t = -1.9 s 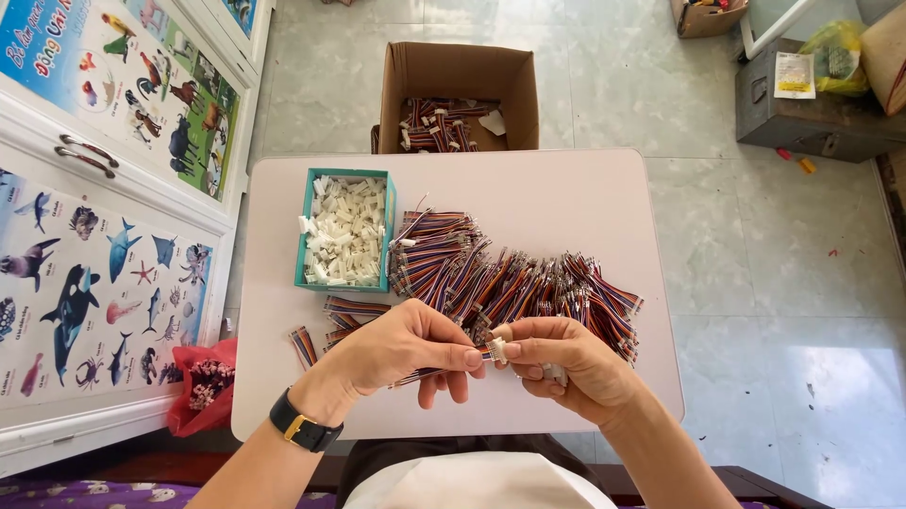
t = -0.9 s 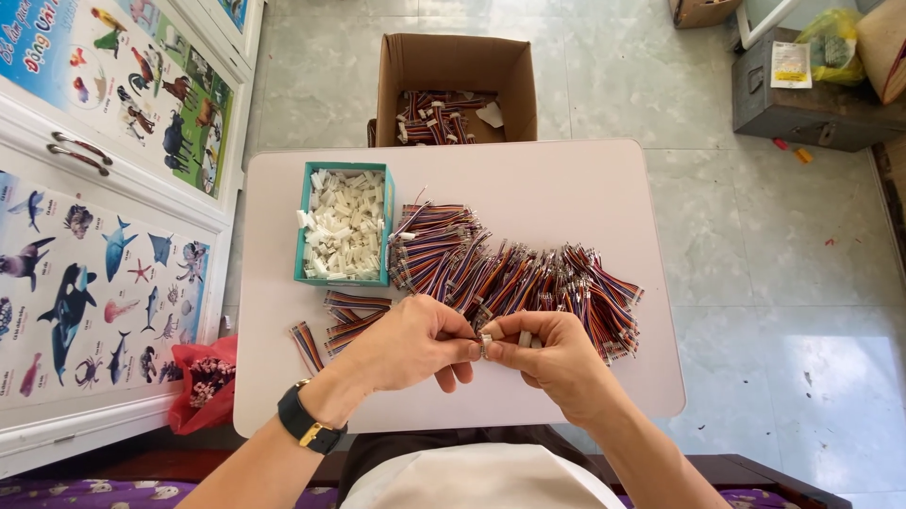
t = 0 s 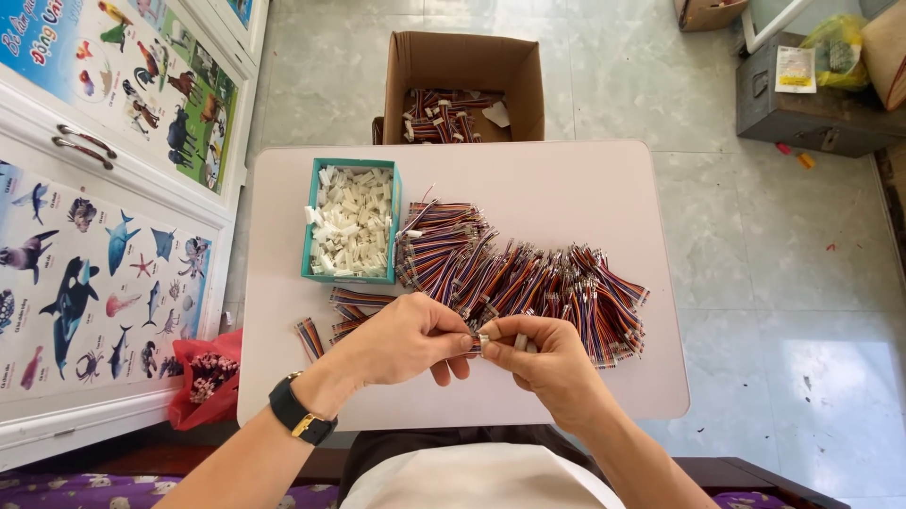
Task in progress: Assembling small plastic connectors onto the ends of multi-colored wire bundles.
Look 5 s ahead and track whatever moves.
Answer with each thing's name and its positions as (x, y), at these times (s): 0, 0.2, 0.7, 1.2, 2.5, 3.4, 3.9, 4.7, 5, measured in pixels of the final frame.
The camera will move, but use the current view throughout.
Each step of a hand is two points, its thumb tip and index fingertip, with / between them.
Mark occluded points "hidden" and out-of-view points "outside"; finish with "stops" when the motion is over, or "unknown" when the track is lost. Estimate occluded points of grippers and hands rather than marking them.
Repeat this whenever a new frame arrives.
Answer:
multi-colored wire bundle: (450, 344) (447, 342) (394, 341) hidden (352, 346) (352, 346) hidden hidden hidden
multi-colored wire bundle: hidden hidden hidden hidden (469, 349) (456, 368) (450, 362) (455, 359) (460, 350)
white plastic connector: (483, 341) (479, 338) (425, 334) hidden (386, 328) hidden hidden hidden hidden
handful of white plastic connectors: (521, 342) (518, 339) hidden hidden hidden (564, 366) (562, 365) (566, 367) hidden
left hand: (472, 346)/(471, 367) (468, 346)/(462, 371) (413, 342)/(419, 343) (439, 326)/(434, 332) (492, 314)/(502, 326) (495, 352)/(495, 371) (497, 348)/(494, 367) stops
right hand: (487, 351)/(483, 341) (483, 348)/(479, 337) (489, 336)/(478, 336) (491, 323)/(473, 327) (508, 294)/(490, 301) (524, 337)/(507, 327) (523, 340)/(508, 327) stops

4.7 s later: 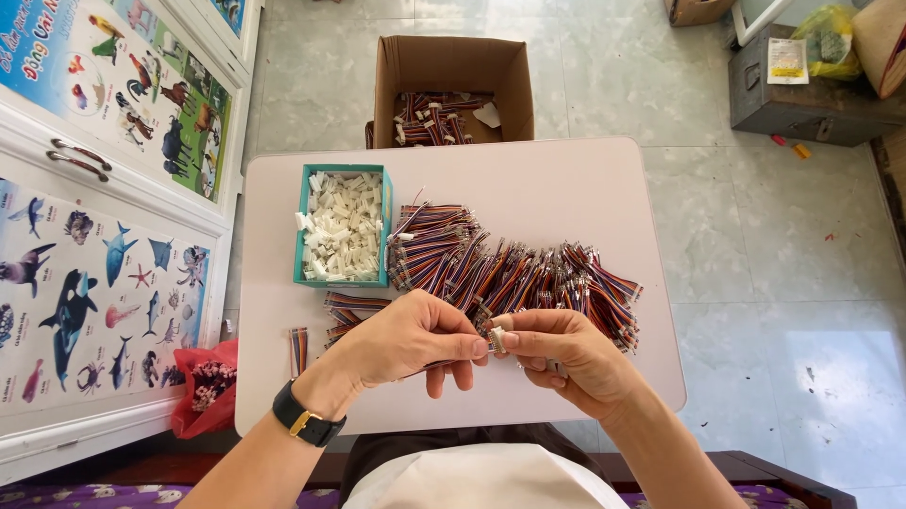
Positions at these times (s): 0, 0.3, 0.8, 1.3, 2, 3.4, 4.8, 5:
multi-colored wire bundle: (442, 363) (447, 355) (456, 344) (456, 337) (364, 340) (346, 357) (346, 357) hidden
multi-colored wire bundle: hidden hidden hidden hidden (526, 337) (461, 350) (461, 356) (439, 369)
white plastic connector: (497, 339) (495, 342) (492, 338) (488, 334) hidden (377, 333) (377, 333) hidden
handful of white plastic connectors: (558, 368) hidden hidden hidden (550, 345) (524, 356) (544, 362) (545, 361)
left hand: (485, 350)/(478, 369) (482, 352)/(480, 366) (479, 346)/(468, 371) (477, 346)/(467, 374) (418, 315)/(393, 323) (492, 322)/(501, 329) (487, 352)/(496, 353) (486, 353)/(486, 366)
right hand: (512, 339)/(497, 328) (508, 342)/(495, 334) (499, 343)/(493, 329) (490, 344)/(486, 334) (532, 296)/(517, 309) (504, 300)/(495, 314) (510, 339)/(497, 326) (519, 336)/(501, 326)

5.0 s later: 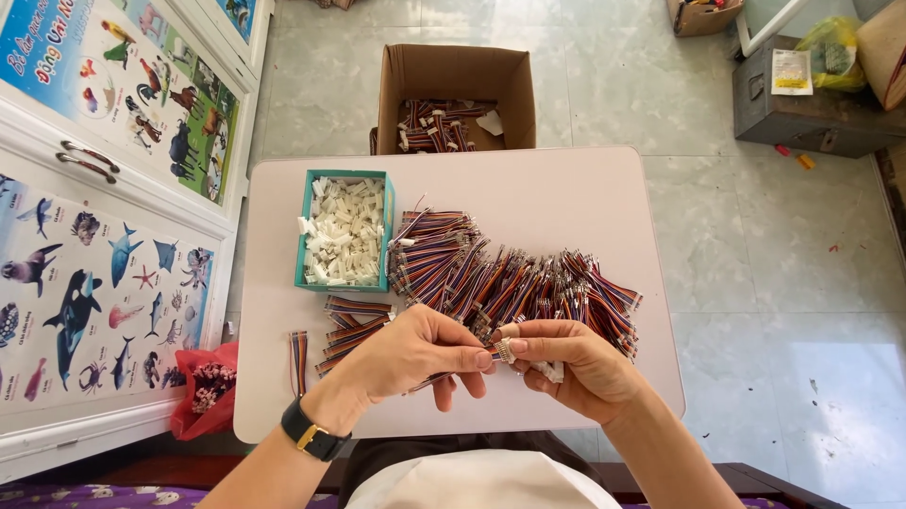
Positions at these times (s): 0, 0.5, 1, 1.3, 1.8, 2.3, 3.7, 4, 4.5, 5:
multi-colored wire bundle: (442, 376) (441, 374) (441, 372) (439, 373) (447, 367) (449, 357) (452, 343) (462, 335) (464, 332) (439, 338)
white plastic connector: (505, 349) (503, 350) (499, 352) (497, 355) (495, 357) (487, 357) (485, 339) (493, 333) (490, 333) (468, 340)
left hand: (489, 361)/(489, 373) (485, 360)/(485, 376) (483, 360)/(485, 369) (481, 362)/(479, 378) (480, 367)/(481, 379) (484, 367)/(480, 383) (474, 343)/(461, 362) (471, 335)/(468, 333) (467, 340)/(464, 333) (454, 346)/(453, 338)
right hand: (521, 344)/(504, 334) (523, 348)/(504, 330) (513, 352)/(499, 338) (508, 359)/(502, 345) (503, 360)/(497, 347) (488, 365)/(484, 355) (491, 343)/(486, 334) (501, 336)/(497, 328) (498, 335)/(494, 329) (493, 342)/(486, 334)

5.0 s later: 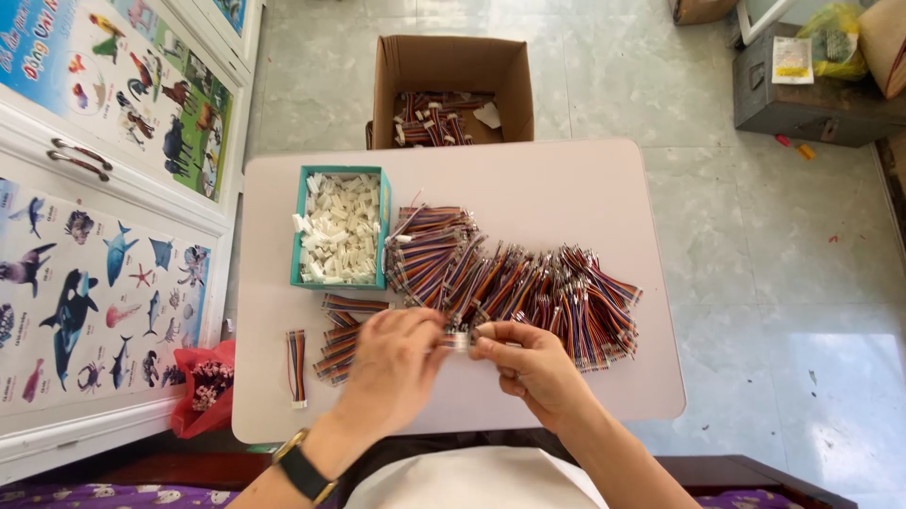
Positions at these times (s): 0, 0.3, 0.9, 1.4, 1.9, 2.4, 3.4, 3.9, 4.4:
multi-colored wire bundle: (430, 341) (361, 358) (340, 370) (340, 370) (340, 370) (340, 370) (340, 370) hidden hidden
multi-colored wire bundle: hidden hidden (466, 309) (460, 359) (445, 355) (446, 360) (444, 379) (430, 382) (426, 382)
white plastic connector: hidden hidden hidden hidden hidden (490, 324) (482, 351) (494, 355) (493, 354)
handful of white plastic connectors: hidden (533, 362) hidden hidden (514, 346) (525, 366) (535, 386) (543, 376) (545, 381)
left hand: (446, 348)/(445, 340) (423, 336)/(404, 347) (467, 348)/(469, 339) (477, 340)/(494, 340) (466, 324)/(481, 327) (470, 338)/(483, 331) (473, 369)/(486, 372) (477, 367)/(480, 381) (474, 364)/(478, 379)
right hand: (485, 344)/(478, 336) (514, 313)/(499, 319) (467, 349)/(466, 368) (514, 317)/(488, 317) (510, 317)/(479, 290) (503, 326)/(489, 330) (495, 357)/(480, 350) (508, 348)/(489, 342) (506, 359)/(489, 342)

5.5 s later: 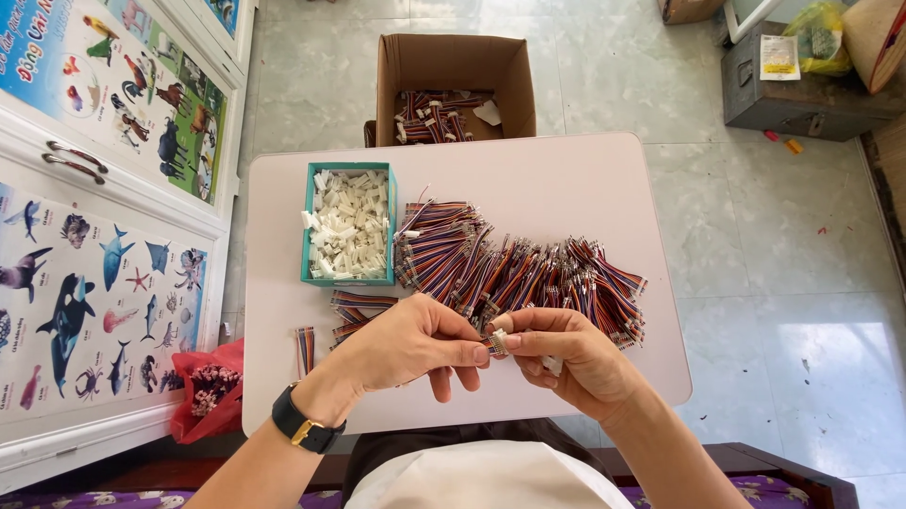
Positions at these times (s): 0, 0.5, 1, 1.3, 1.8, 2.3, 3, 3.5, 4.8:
multi-colored wire bundle: (444, 362) (445, 362) (454, 345) (457, 351) (456, 346) (459, 341) (458, 335) (461, 331) (364, 361)
handful of white plastic connectors: (552, 365) (555, 367) (531, 343) (531, 336) (533, 337) (530, 332) (537, 351) (541, 365) (530, 358)
left hand: (488, 357)/(483, 371) (484, 360)/(484, 371) (490, 353)/(477, 377) (482, 334)/(480, 359) (479, 348)/(469, 372) (483, 342)/(480, 364) (479, 332)/(472, 340) (483, 335)/(482, 330) (491, 320)/(489, 300)
right hand: (514, 343)/(498, 330) (511, 348)/(502, 332) (498, 347)/(492, 335) (498, 343)/(490, 331) (500, 343)/(494, 331) (496, 337)/(491, 326) (500, 333)/(495, 326) (507, 329)/(503, 324) (508, 321)/(506, 336)

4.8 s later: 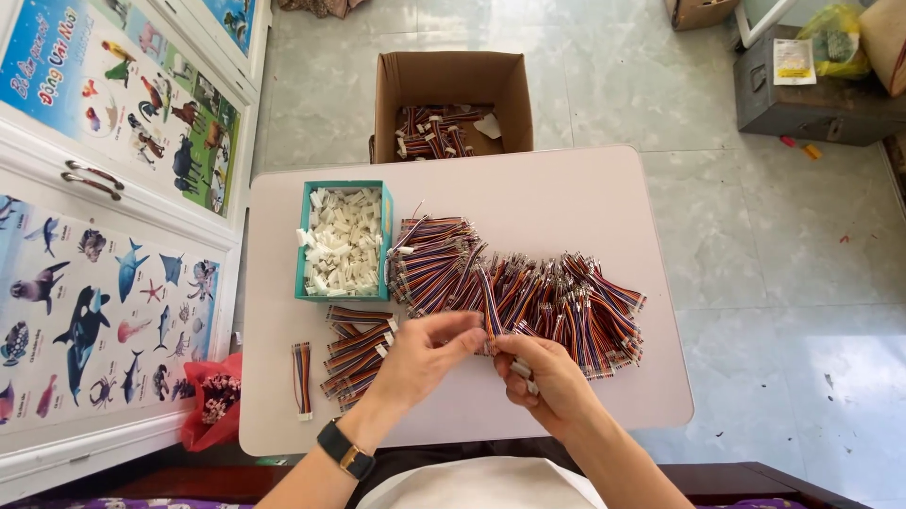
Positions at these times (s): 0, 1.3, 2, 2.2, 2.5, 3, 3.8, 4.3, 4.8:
multi-colored wire bundle: (488, 308) (461, 384) (439, 399) (436, 392) (435, 390) (434, 390) (449, 368) (443, 368) (439, 371)
white plastic connector: hidden (516, 332) (505, 362) (502, 364) (502, 365) (504, 364) (490, 363) (479, 363) (469, 366)
handful of white plastic connectors: (525, 376) (545, 375) (552, 386) (551, 387) (549, 389) (550, 389) hidden hidden hidden
left hand: (483, 340)/(483, 318) (488, 368)/(501, 373) (480, 382)/(484, 396) (481, 376)/(483, 394) (481, 375)/(483, 391) (481, 375)/(480, 392) (475, 374)/(465, 396) (463, 379)/(460, 399) (456, 374)/(448, 384)
right hand: (503, 339)/(502, 354) (524, 334)/(500, 335) (516, 360)/(501, 354) (517, 363)/(501, 352) (518, 365)/(500, 352) (517, 363)/(501, 352) (493, 375)/(488, 362) (483, 372)/(479, 360) (476, 371)/(472, 364)

